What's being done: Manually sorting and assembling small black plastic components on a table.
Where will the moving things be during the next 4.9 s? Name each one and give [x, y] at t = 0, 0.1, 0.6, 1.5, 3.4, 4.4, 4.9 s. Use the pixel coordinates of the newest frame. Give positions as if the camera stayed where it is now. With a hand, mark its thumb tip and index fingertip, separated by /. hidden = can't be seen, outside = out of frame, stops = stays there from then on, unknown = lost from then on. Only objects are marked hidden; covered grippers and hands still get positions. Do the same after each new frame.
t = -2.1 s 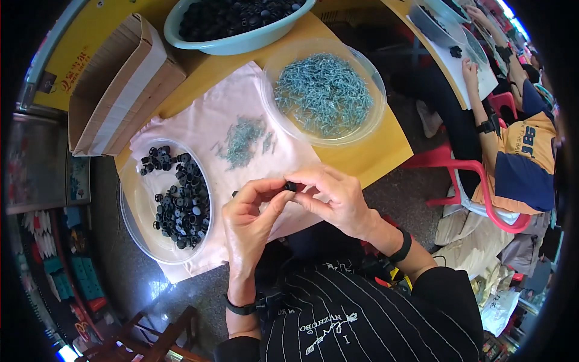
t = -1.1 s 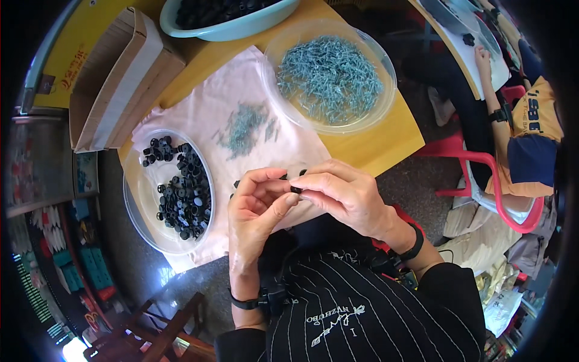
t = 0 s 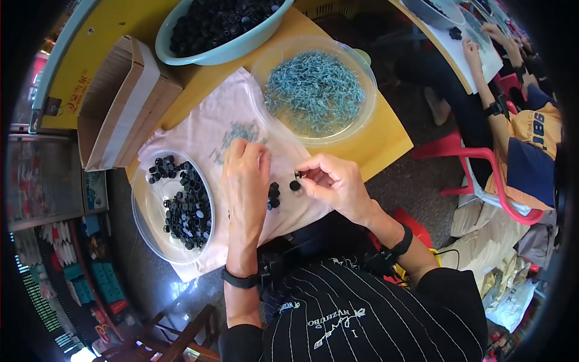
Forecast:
black plastic outer cap: [295, 186] [295, 186] [295, 186] [295, 186] [295, 186] [295, 225] [290, 228]
black plastic insert: [298, 174] [298, 173] [298, 171] [313, 182] [336, 175] [317, 226] [312, 222]
small metal spring: hidden hidden hidden [302, 194] [329, 178] [310, 233] [305, 230]
left hand: [265, 155]/[263, 149] [267, 156]/[266, 149] [265, 155]/[263, 146] [296, 202]/[293, 192] [292, 207]/[288, 191] [300, 232]/[289, 214] [292, 235]/[282, 219]
right hand: [306, 184]/[302, 172] [306, 183]/[302, 171] [304, 180]/[302, 169] [324, 186]/[309, 177] [345, 178]/[334, 173] [324, 233]/[316, 218] [325, 224]/[310, 214]

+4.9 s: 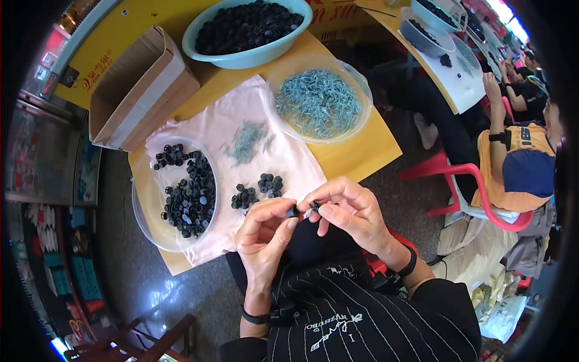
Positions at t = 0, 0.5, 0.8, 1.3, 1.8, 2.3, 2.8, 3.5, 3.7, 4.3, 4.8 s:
black plastic outer cap: [293, 211] [288, 203] [280, 199] [274, 199] [283, 196] [287, 199] [280, 200] [292, 197] [292, 197] [293, 198] [290, 201]
black plastic insert: [315, 205] [305, 188] [295, 190] [285, 193] [291, 192] [293, 194] [294, 193] [296, 195] [296, 196] [295, 195] [293, 199]
small metal spring: [308, 213] [297, 193] [287, 195] hidden hidden hidden hidden hidden hidden hidden hidden
left hand: [293, 222]/[285, 204] [287, 213]/[278, 200] [279, 207]/[272, 193] [272, 209]/[263, 194] [282, 207]/[272, 190] [287, 209]/[276, 195] [278, 210]/[270, 196] [290, 209]/[279, 195] [290, 210]/[281, 196] [291, 210]/[286, 199] [286, 213]/[280, 200]
right hand: [327, 206]/[313, 198] [317, 185]/[300, 181] [307, 195]/[295, 182] [293, 201]/[290, 185] [298, 200]/[297, 184] [304, 201]/[298, 184] [303, 203]/[299, 186] [309, 203]/[304, 187] [312, 203]/[303, 187] [308, 204]/[302, 186] [308, 208]/[298, 191]

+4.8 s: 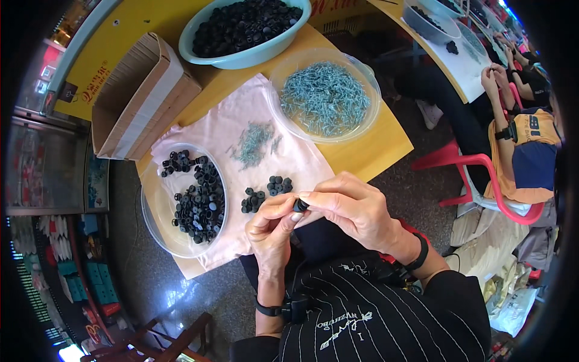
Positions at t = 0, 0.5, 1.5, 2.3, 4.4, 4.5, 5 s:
black plastic outer cap: [299, 205] [302, 204] [290, 155] hidden hidden hidden hidden
black plastic insert: [303, 203] [305, 202] [294, 153] hidden hidden hidden hidden
left hand: [297, 216]/[290, 204] [301, 216]/[291, 203] [279, 193]/[274, 168] outside [262, 215]/[250, 190] [265, 216]/[253, 191] [240, 224]/[235, 202]
right hand: [318, 211]/[307, 195] [315, 214]/[308, 196] [300, 164]/[292, 148] [297, 69]/[290, 54] [298, 202]/[286, 178] [297, 203]/[285, 179] [305, 137]/[312, 96]

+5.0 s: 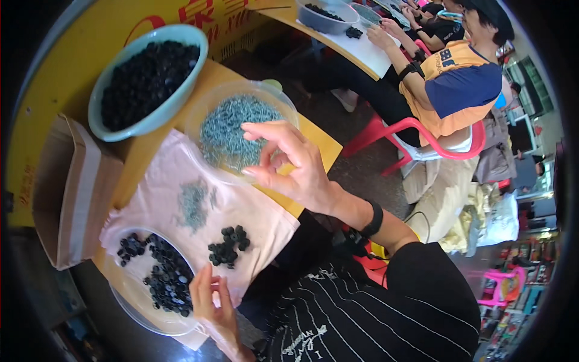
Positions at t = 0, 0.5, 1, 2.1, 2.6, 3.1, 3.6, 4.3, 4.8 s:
black plastic insert: hidden hidden hidden hidden [255, 196] [250, 209] [245, 226] [245, 237] [244, 238]
small metal spring: hidden hidden hidden hidden hidden [235, 220] [238, 230] [240, 241] [240, 241]
left hand: [222, 281]/[209, 264] [233, 281]/[223, 269] [242, 266]/[236, 256] [223, 210]/[217, 204] [219, 209]/[214, 208] [236, 226]/[229, 220] [233, 246]/[227, 237] [240, 250]/[231, 245] [241, 250]/[232, 245]
right hand: [252, 184]/[246, 143] [242, 203]/[231, 200] [241, 208]/[237, 206] [262, 229]/[257, 221] [265, 201]/[252, 193] [262, 205]/[245, 204] [257, 224]/[242, 223] [254, 234]/[239, 235] [255, 236]/[241, 235]

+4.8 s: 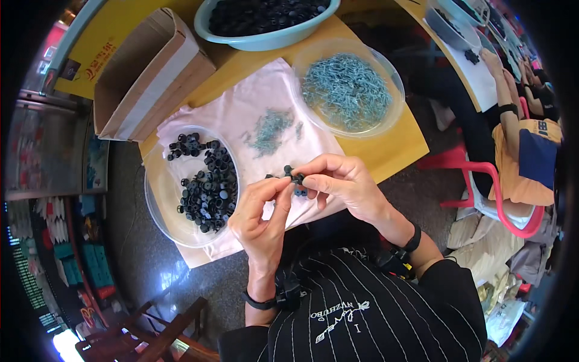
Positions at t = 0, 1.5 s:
black plastic insert: [299, 179] [340, 159]
small metal spring: [292, 180] [334, 164]
left hand: [289, 190]/[283, 180] [214, 163]/[208, 160]
right hand: [310, 181]/[296, 175] [343, 171]/[336, 156]

